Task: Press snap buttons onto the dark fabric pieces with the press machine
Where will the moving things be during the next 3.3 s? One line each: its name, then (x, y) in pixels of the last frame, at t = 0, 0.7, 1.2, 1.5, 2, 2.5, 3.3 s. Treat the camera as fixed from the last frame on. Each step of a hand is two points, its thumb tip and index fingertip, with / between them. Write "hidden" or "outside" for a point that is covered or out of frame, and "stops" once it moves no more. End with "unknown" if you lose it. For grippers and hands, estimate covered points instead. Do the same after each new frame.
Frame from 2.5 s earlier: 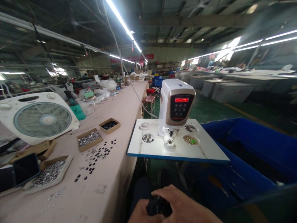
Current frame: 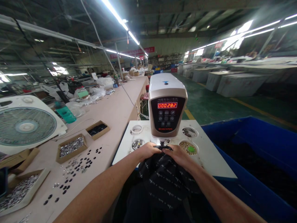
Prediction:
left hand: (162, 153)/(161, 153) (161, 150)/(160, 151) (161, 150)/(160, 150) (161, 150)/(160, 150) (162, 150)/(158, 152) (157, 151)/(156, 147) (157, 151)/(156, 148)
right hand: (163, 149)/(164, 154) (162, 147)/(164, 151) (163, 147)/(164, 150) (162, 147)/(163, 150) (164, 145)/(164, 148) (166, 144)/(165, 144) (166, 145)/(165, 146)

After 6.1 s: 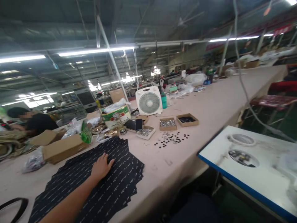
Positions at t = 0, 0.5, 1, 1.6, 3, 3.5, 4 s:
dark printed fabric piece: (95, 183) (94, 186) (115, 198) (157, 219) outside outside outside
left hand: (113, 160)/(108, 155) (106, 162)/(106, 164) (138, 184)/(138, 186) (168, 192)/(169, 172) (181, 192)/(186, 194) (192, 207)/(201, 213) outside

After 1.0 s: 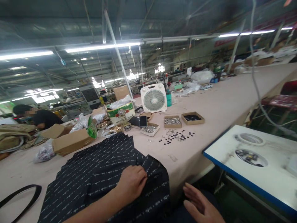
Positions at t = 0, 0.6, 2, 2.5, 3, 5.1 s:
dark printed fabric piece: (123, 189) (163, 210) outside outside outside (192, 192)
left hand: (144, 177)/(145, 179) (174, 186)/(175, 167) (188, 186)/(193, 188) (199, 201)/(207, 206) outside outside

